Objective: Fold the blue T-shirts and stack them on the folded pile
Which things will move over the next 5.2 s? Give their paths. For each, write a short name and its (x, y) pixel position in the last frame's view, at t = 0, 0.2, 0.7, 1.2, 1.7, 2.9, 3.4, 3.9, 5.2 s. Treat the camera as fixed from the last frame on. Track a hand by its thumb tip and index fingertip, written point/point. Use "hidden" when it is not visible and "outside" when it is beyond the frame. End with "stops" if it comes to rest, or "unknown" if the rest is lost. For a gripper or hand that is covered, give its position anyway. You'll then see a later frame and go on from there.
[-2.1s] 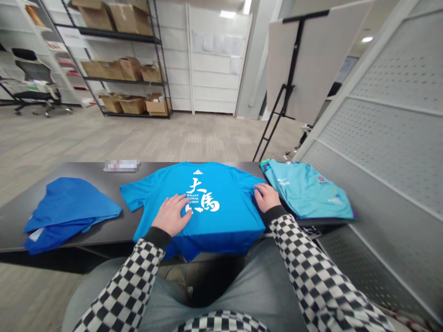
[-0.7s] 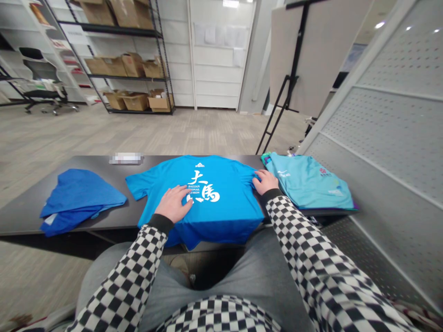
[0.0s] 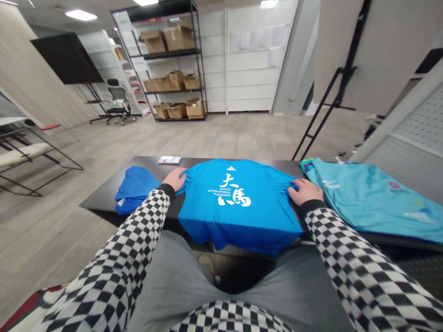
left hand: (185, 175)/(187, 170) (185, 179)/(183, 173) (210, 177)/(207, 168) (222, 170)/(218, 166) (255, 172)/(250, 163) (200, 182)/(201, 178) (179, 215)/(174, 223) unknown
right hand: (290, 186)/(290, 182) (289, 187)/(289, 182) (288, 186)/(287, 180) (288, 187)/(289, 179) (288, 186)/(290, 178) (299, 184)/(296, 179) (292, 186)/(291, 180) (292, 185)/(290, 181) (295, 213)/(296, 213)

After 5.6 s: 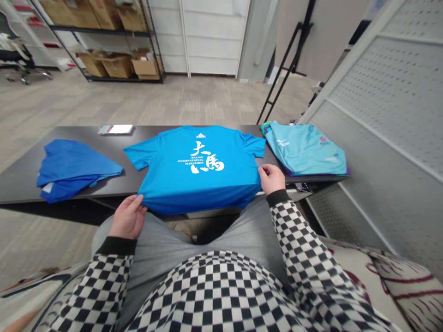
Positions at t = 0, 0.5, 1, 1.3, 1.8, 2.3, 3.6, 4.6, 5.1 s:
bright blue T-shirt with white marathon print: (200, 169) (201, 170) (201, 170) (201, 168) (204, 167) (204, 167) (200, 167) (183, 175) (184, 171)
left hand: (144, 195)/(139, 198) (143, 195)/(141, 197) (144, 194)/(142, 197) (146, 195)/(144, 198) (140, 159)/(144, 154) (145, 160)/(144, 152) (141, 159)/(143, 155) (142, 159)/(145, 156) (129, 156)/(133, 153)
right hand: (260, 168)/(258, 169) (260, 168)/(259, 170) (259, 169)/(258, 169) (260, 169)/(258, 169) (261, 153)/(258, 148) (256, 152)/(256, 149) (254, 130)/(257, 135) (168, 133)/(176, 139) (220, 132)/(218, 132)

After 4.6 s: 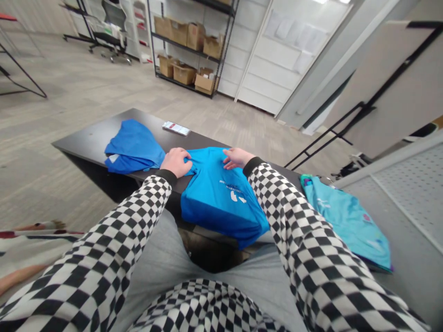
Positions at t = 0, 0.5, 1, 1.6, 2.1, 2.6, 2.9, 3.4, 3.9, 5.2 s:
bright blue T-shirt with white marathon print: (220, 194) (226, 191) (224, 191) (223, 190) (234, 191) (230, 191) (227, 190) (228, 188) (237, 187) (240, 196)
left hand: (188, 162)/(190, 160) (183, 157)/(186, 156) (255, 252)/(254, 247) (262, 239)/(252, 244) (242, 221)/(235, 230) (203, 163)/(199, 153) (200, 164)/(193, 154) (231, 169)/(228, 158) (256, 247)/(255, 252) (286, 186)/(287, 185)
right hand: (219, 150)/(221, 156) (264, 167)/(261, 166) (242, 162)/(238, 160) (233, 159)/(230, 158) (294, 171)/(295, 173) (269, 178)/(273, 171) (269, 178)/(276, 174) (286, 184)/(290, 180) (292, 184)/(293, 191) (246, 245)/(251, 242)

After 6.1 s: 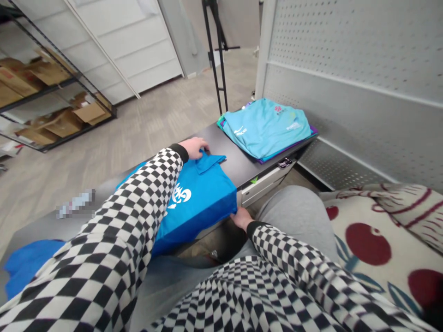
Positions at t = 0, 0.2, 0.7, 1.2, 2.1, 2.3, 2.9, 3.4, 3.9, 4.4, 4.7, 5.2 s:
bright blue T-shirt with white marathon print: (183, 196) (184, 197) (181, 202) (167, 207) (153, 210) (163, 204) (168, 204) (166, 206) (170, 205) (168, 203) stops
left hand: (202, 155)/(208, 151) (204, 159)/(211, 155) (200, 154)/(207, 153) (167, 165)/(172, 166) (170, 229)/(177, 232) (144, 214)/(153, 217) (159, 185)/(158, 186) (143, 183)/(146, 187) (162, 184)/(160, 186) (155, 184)/(150, 180) (157, 187)/(152, 189) (137, 186)/(135, 178)
right hand: (231, 216)/(232, 213) (232, 216)/(232, 216) (231, 226)/(234, 224) (232, 250)/(227, 249) (196, 164)/(191, 162) (188, 152)/(184, 150) (171, 154)/(169, 155) (170, 155)/(165, 155) (173, 156)/(172, 149) stops

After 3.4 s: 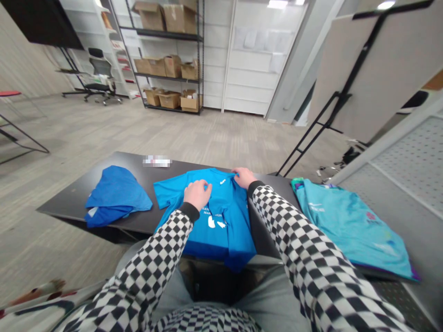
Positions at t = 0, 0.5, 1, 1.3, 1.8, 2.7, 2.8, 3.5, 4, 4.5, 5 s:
left hand: (210, 185)/(208, 188) (217, 194)/(214, 193) (214, 191)/(212, 184) (213, 194)/(210, 193) (204, 183)/(207, 176) (232, 253)/(228, 258) (230, 255)/(227, 263) (221, 261)/(217, 263) (200, 261)/(200, 263) (165, 184)/(160, 185) (209, 174)/(204, 170)
right hand: (236, 176)/(231, 172) (236, 178)/(238, 172) (235, 178)/(239, 172) (235, 178)/(239, 172) (235, 177)/(239, 172) (235, 177)/(238, 172) (235, 177)/(238, 172) (235, 177)/(238, 172) (238, 174)/(240, 170) (262, 194)/(262, 187) (269, 198)/(271, 191)

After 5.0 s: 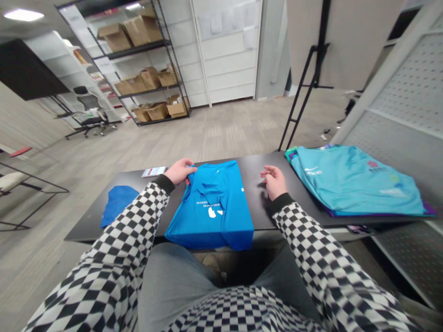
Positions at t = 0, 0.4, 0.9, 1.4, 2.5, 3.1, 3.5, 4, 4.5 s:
bright blue T-shirt with white marathon print: (213, 205) (223, 209) (220, 206) stops
left hand: (200, 169)/(194, 167) (239, 171)/(232, 171) (196, 175)/(200, 170) (199, 170)/(200, 169) (191, 238)/(189, 243) (205, 249)/(206, 261) (219, 235)/(216, 235) (217, 233)/(217, 239) (223, 239)/(220, 249)
right hand: (264, 175)/(266, 169) (263, 177)/(261, 171) (232, 178)/(235, 177) (239, 179)/(240, 180) (213, 198)/(211, 196) (215, 196)/(211, 195) stops

